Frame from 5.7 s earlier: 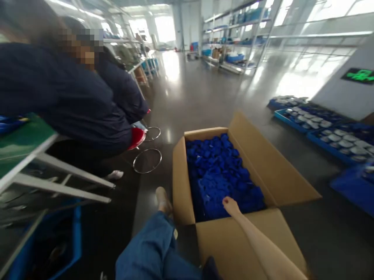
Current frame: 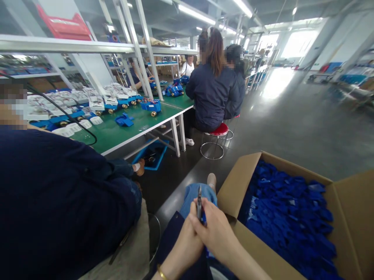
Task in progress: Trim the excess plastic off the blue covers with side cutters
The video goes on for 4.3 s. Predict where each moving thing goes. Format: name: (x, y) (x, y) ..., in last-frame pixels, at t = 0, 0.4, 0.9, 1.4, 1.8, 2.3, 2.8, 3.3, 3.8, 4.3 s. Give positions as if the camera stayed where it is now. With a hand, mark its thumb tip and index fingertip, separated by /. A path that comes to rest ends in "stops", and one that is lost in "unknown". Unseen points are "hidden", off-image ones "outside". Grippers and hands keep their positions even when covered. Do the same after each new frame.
green-handled side cutters: (199, 205) (260, 185) (231, 212) (235, 210) (238, 208) (231, 213) (227, 219) (229, 221) stops
blue plastic cover: (203, 218) (204, 212) (217, 220) (217, 231) (208, 214) (214, 216) (218, 220) stops
left hand: (209, 221)/(206, 205) (212, 222)/(207, 201) (221, 237)/(230, 208) (217, 254)/(221, 210) (209, 234)/(208, 201) (218, 231)/(215, 200) (220, 236)/(216, 203) stops
right hand: (187, 220)/(191, 204) (243, 181)/(246, 185) (219, 203)/(216, 202) unknown

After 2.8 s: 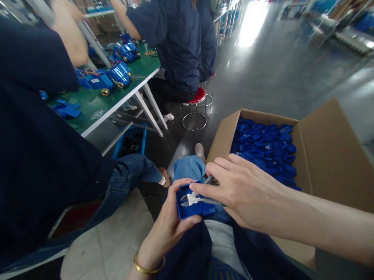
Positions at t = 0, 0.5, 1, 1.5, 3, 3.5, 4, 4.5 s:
green-handled side cutters: (203, 198) (205, 199) (205, 199) (205, 200) (203, 205) (201, 203) (214, 160) (187, 176)
blue plastic cover: (194, 201) (196, 200) (196, 201) (196, 202) (197, 206) (197, 202) (173, 180) (196, 202)
left hand: (198, 217)/(191, 183) (200, 217)/(192, 182) (200, 217)/(191, 182) (200, 218)/(192, 184) (199, 219)/(194, 190) (201, 211)/(196, 187) (179, 181)/(161, 171) (178, 189)/(197, 185)
right hand: (214, 194)/(194, 187) (215, 195)/(194, 188) (215, 197)/(193, 189) (212, 195)/(193, 191) (212, 208)/(203, 199) (210, 201)/(203, 196) (205, 169)/(205, 161) (191, 186)/(176, 177)

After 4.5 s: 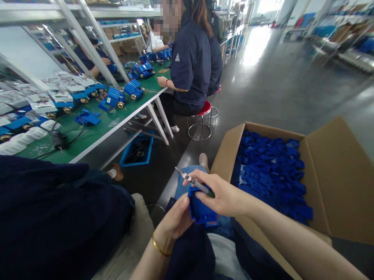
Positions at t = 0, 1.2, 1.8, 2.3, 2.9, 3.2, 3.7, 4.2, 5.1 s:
green-handled side cutters: (195, 183) (215, 207) (216, 211) (218, 207) (216, 210) (216, 212) (214, 210) (218, 194) (204, 169)
blue plastic cover: (202, 207) (188, 199) (189, 198) (187, 197) (188, 198) (189, 197) (192, 198) (182, 196) (190, 197)
left hand: (186, 194)/(203, 192) (194, 222)/(195, 186) (191, 219)/(195, 187) (190, 218)/(192, 184) (194, 220)/(194, 185) (193, 219)/(192, 184) (195, 218)/(195, 187) (178, 206)/(187, 185) (183, 179)/(199, 193)
right hand: (198, 192)/(185, 183) (225, 213)/(209, 194) (229, 219)/(212, 202) (230, 216)/(211, 199) (228, 217)/(212, 201) (231, 216)/(214, 205) (229, 221)/(216, 212) (226, 205)/(211, 198) (199, 179)/(198, 179)

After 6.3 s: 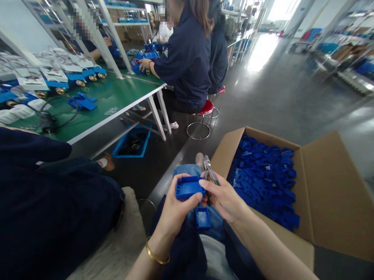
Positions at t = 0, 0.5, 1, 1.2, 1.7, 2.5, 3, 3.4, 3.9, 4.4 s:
green-handled side cutters: (210, 173) (228, 191) (227, 197) (227, 196) (228, 196) (228, 199) stops
left hand: (202, 191)/(190, 178) (201, 192)/(187, 177) (201, 195)/(187, 178) (201, 195)/(188, 178) (201, 197)/(187, 179) (202, 198)/(188, 180) (202, 199)/(189, 181) stops
right hand: (198, 179)/(201, 178) (241, 193)/(220, 184) (241, 193)/(220, 189) (243, 193)/(219, 189) (243, 196)/(220, 188) (245, 198)/(221, 191) (245, 199)/(222, 192) (250, 200)/(222, 193) (244, 199)/(221, 194) (245, 199)/(221, 194)

